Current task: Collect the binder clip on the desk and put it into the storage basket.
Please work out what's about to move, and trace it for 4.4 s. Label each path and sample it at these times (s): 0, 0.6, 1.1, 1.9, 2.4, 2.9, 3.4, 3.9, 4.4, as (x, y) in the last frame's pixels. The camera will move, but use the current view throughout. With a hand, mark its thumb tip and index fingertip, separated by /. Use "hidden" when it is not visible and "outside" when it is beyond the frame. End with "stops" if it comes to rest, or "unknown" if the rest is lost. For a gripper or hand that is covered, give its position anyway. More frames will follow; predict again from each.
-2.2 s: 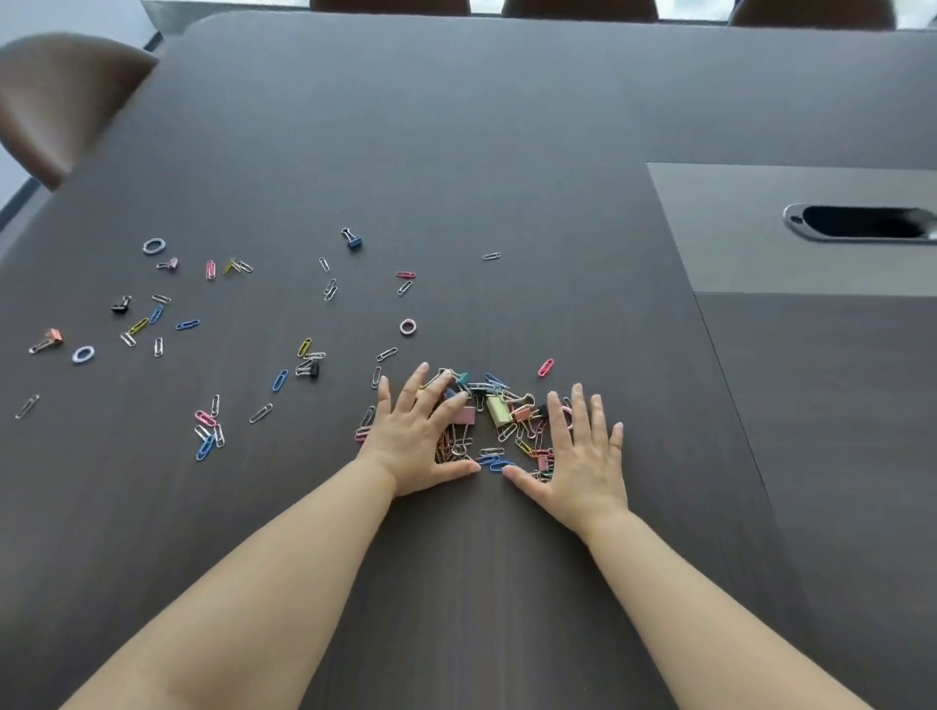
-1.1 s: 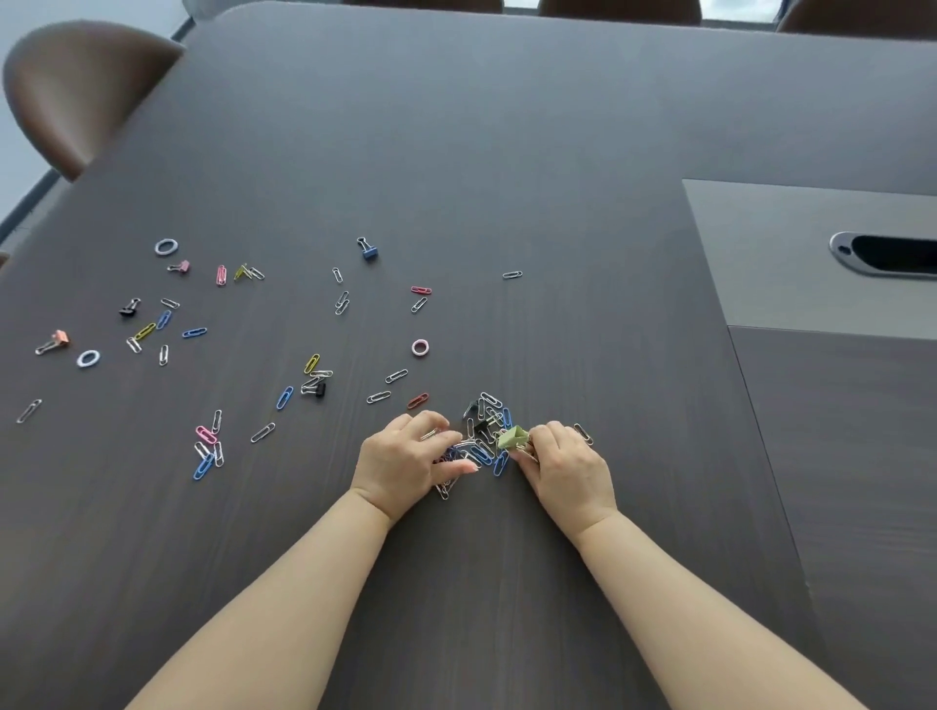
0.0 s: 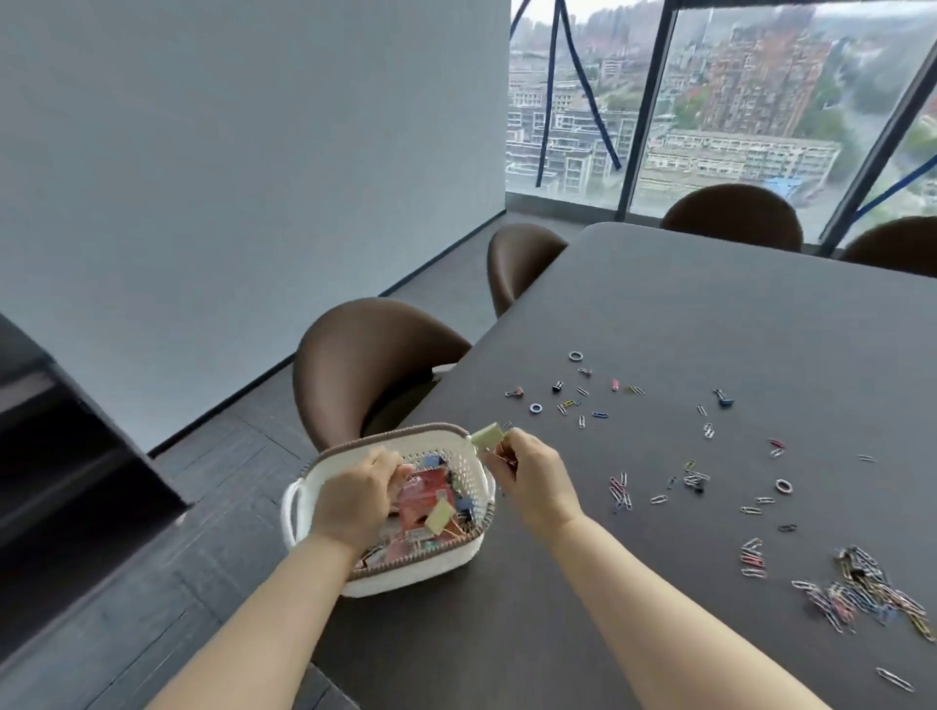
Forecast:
bunch of colorful paper clips and binder clips: (864, 589) (864, 589) (864, 589) (864, 589) (864, 589) (839, 584) (787, 546) (799, 546) (787, 538)
large yellow-green binder clip: (488, 436) (398, 553) stops
left hand: (414, 461)/(395, 477) (358, 484)/(360, 461) (401, 481)/(395, 457) (644, 565)/(621, 511) (679, 554)/(649, 492) (772, 546)/(730, 479) (747, 559)/(723, 520) (791, 547)/(793, 517) (786, 562)/(781, 513)
right hand: (481, 452)/(505, 463) (398, 488)/(417, 450) (445, 501)/(453, 470) (736, 575)/(759, 526) (852, 646)/outside (870, 574)/outside (815, 562)/(843, 532) (804, 573)/(838, 529) (811, 551)/(820, 540)

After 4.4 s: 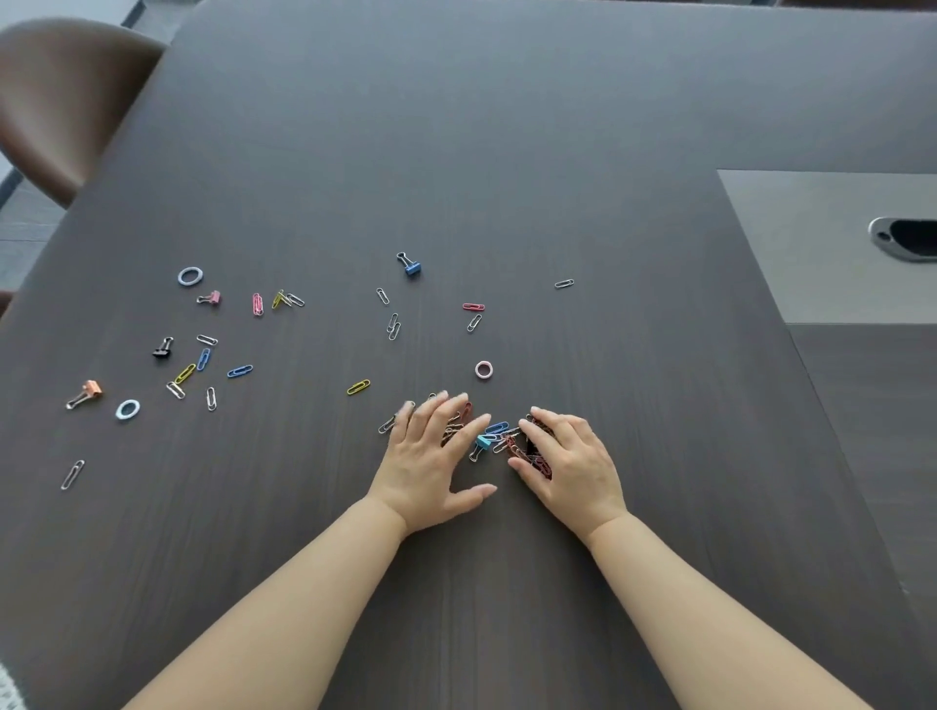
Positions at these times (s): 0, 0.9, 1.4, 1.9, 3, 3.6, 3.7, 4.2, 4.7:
bunch of colorful paper clips and binder clips: (493, 441) (490, 454) (514, 471) (514, 471) (514, 471) (514, 471) (500, 448) (406, 436) (406, 436)
left hand: (491, 482)/(481, 414) (469, 478)/(438, 490) outside outside outside (423, 553)/(387, 463) (409, 510)/(373, 432) (389, 362)/(381, 316) (410, 283)/(414, 260)
right hand: (514, 452)/(527, 421) (519, 463)/(543, 475) (152, 564)/(178, 557) outside (131, 592)/(139, 512) (506, 509)/(581, 451) (482, 483)/(549, 421) (504, 321)/(547, 285) (467, 288)/(463, 272)

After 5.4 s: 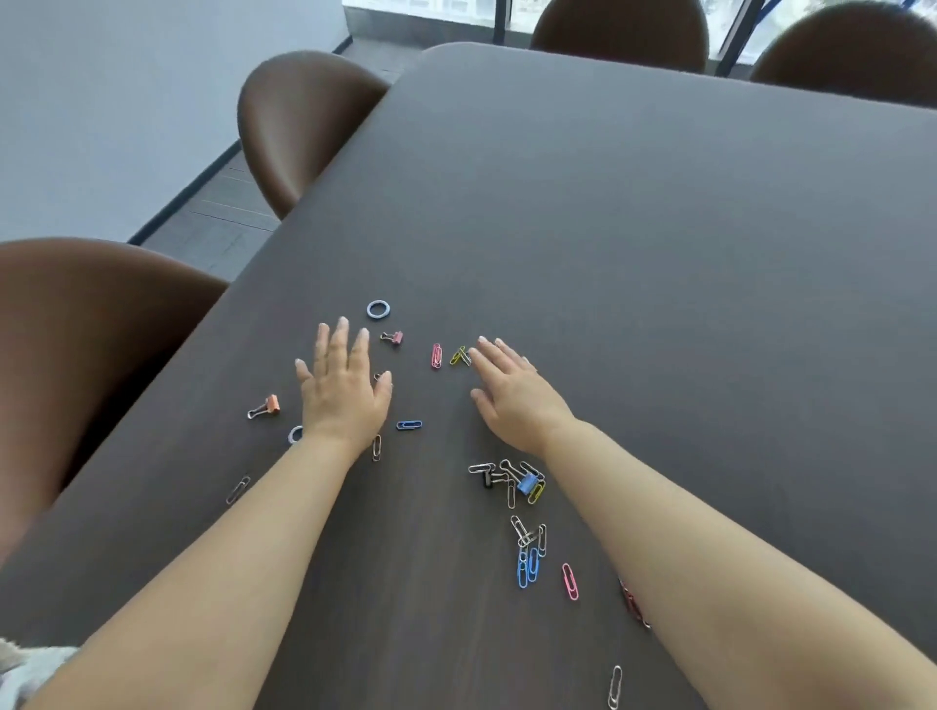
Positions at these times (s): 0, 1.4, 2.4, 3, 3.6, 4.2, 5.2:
bunch of colorful paper clips and binder clips: (524, 512) (524, 512) (524, 512) (538, 540) (546, 559) (569, 603) (577, 597)
left hand: (382, 372)/(358, 329) (330, 453)/(284, 420) (418, 477)/(399, 419) (472, 569)/(470, 489) (503, 624)/(460, 503) outside/(526, 599) (562, 604)/(524, 600)
right hand: (474, 383)/(469, 342) (443, 384)/(443, 342) (533, 497)/(527, 449) (535, 554)/(534, 491) (603, 512)/(611, 460) outside/(669, 620) (616, 615)/(628, 631)

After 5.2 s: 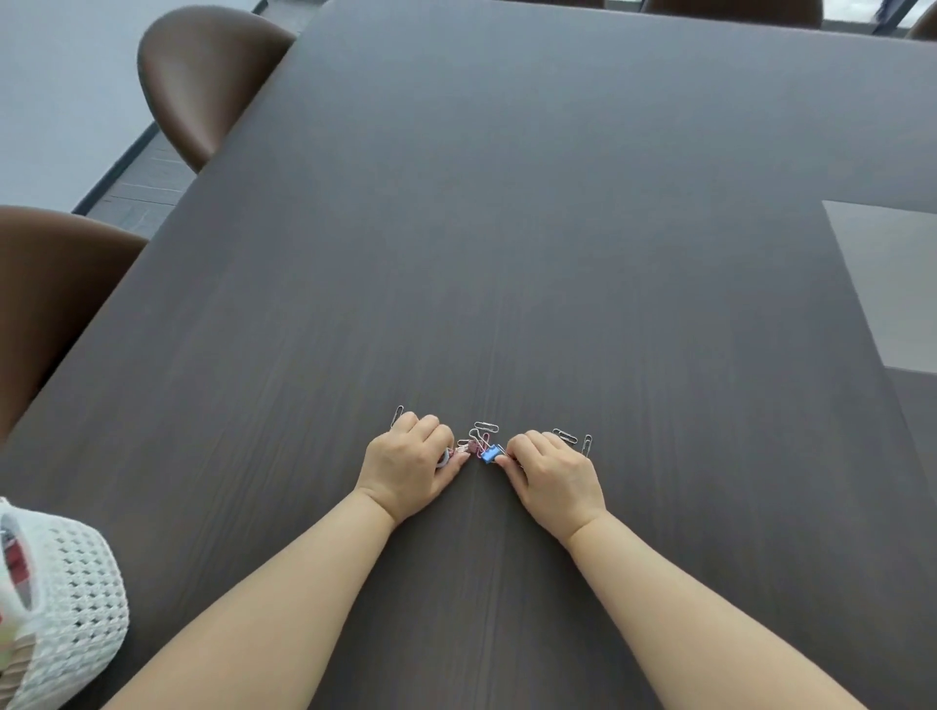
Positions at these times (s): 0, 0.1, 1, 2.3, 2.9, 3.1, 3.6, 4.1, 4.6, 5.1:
bunch of colorful paper clips and binder clips: (483, 447) (481, 448) (486, 475) (486, 475) (486, 475) (486, 475) (468, 457) (489, 479) (484, 481) (500, 476)
left hand: (463, 444)/(436, 449) (461, 446)/(432, 457) outside outside (387, 591)/(374, 482) (404, 542)/(392, 443) (446, 475)/(446, 438) (460, 497)/(427, 430) (456, 491)/(438, 488) (453, 492)/(439, 489)
right hand: (504, 443)/(519, 459) (503, 441)/(522, 463) outside (116, 572)/(111, 509) (534, 544)/(577, 480) (533, 500)/(591, 443) (471, 481)/(480, 412) (494, 510)/(543, 455) (486, 493)/(509, 464) (511, 487)/(524, 460)

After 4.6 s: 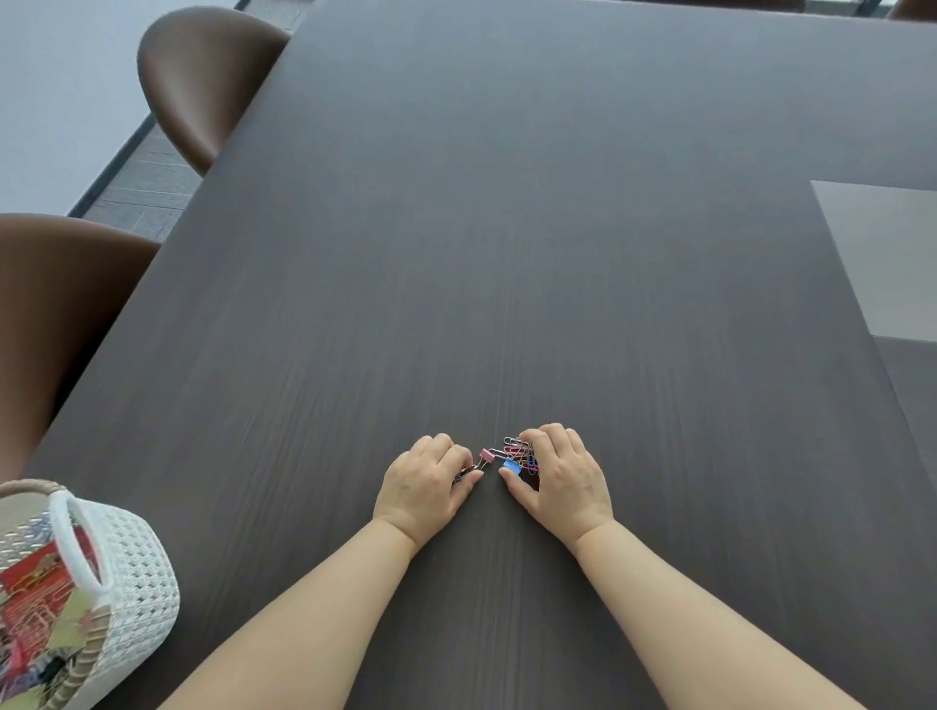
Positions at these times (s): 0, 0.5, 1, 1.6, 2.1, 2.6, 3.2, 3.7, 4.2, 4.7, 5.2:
bunch of colorful paper clips and binder clips: (501, 458) (515, 453) (505, 469) (511, 480) (454, 495) (527, 529) (527, 529) (527, 529) (527, 529) (514, 450) (501, 431)
left hand: (477, 467)/(459, 465) (475, 467)/(460, 466) (475, 488)/(452, 478) (464, 485)/(439, 500) (274, 573)/(246, 598) outside outside (293, 598)/(302, 553) (458, 594)/(422, 500) (476, 463)/(466, 406) (459, 446)/(482, 427)
right hand: (504, 468)/(524, 441) (528, 461)/(538, 436) (511, 468)/(531, 441) (512, 462)/(540, 486) (418, 483)/(445, 497) outside outside (434, 514)/(435, 455) (517, 553)/(564, 485) (496, 446)/(536, 375) (518, 432)/(496, 407)

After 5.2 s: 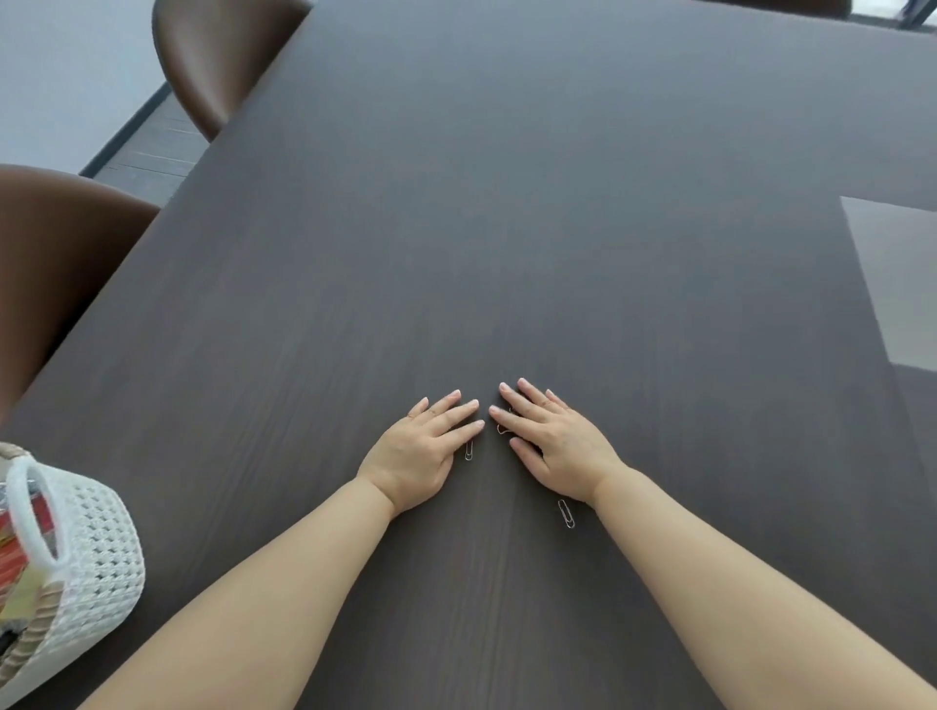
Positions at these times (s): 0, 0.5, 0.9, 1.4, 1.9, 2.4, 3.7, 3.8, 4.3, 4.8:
bunch of colorful paper clips and binder clips: (495, 432) (556, 496) (537, 487) (546, 492) (561, 500) (395, 485) (15, 600) outside stops
left hand: (450, 443)/(475, 426) (483, 523)/(482, 478) (490, 492)/(471, 490) (488, 490)/(456, 508) (490, 489)/(450, 515) (213, 532)/(203, 573) (36, 585)/(84, 547) (199, 574)/(220, 550) (383, 598)/(396, 578) (432, 517)/(421, 524)
right hand: (512, 434)/(492, 406) (551, 522)/(580, 465) (528, 490)/(541, 462) (540, 479)/(565, 502) (556, 499)/(587, 528) (366, 480)/(410, 512) (256, 483)/(271, 439) (384, 493)/(394, 441) (589, 536)/(584, 492) (541, 495)/(551, 473)

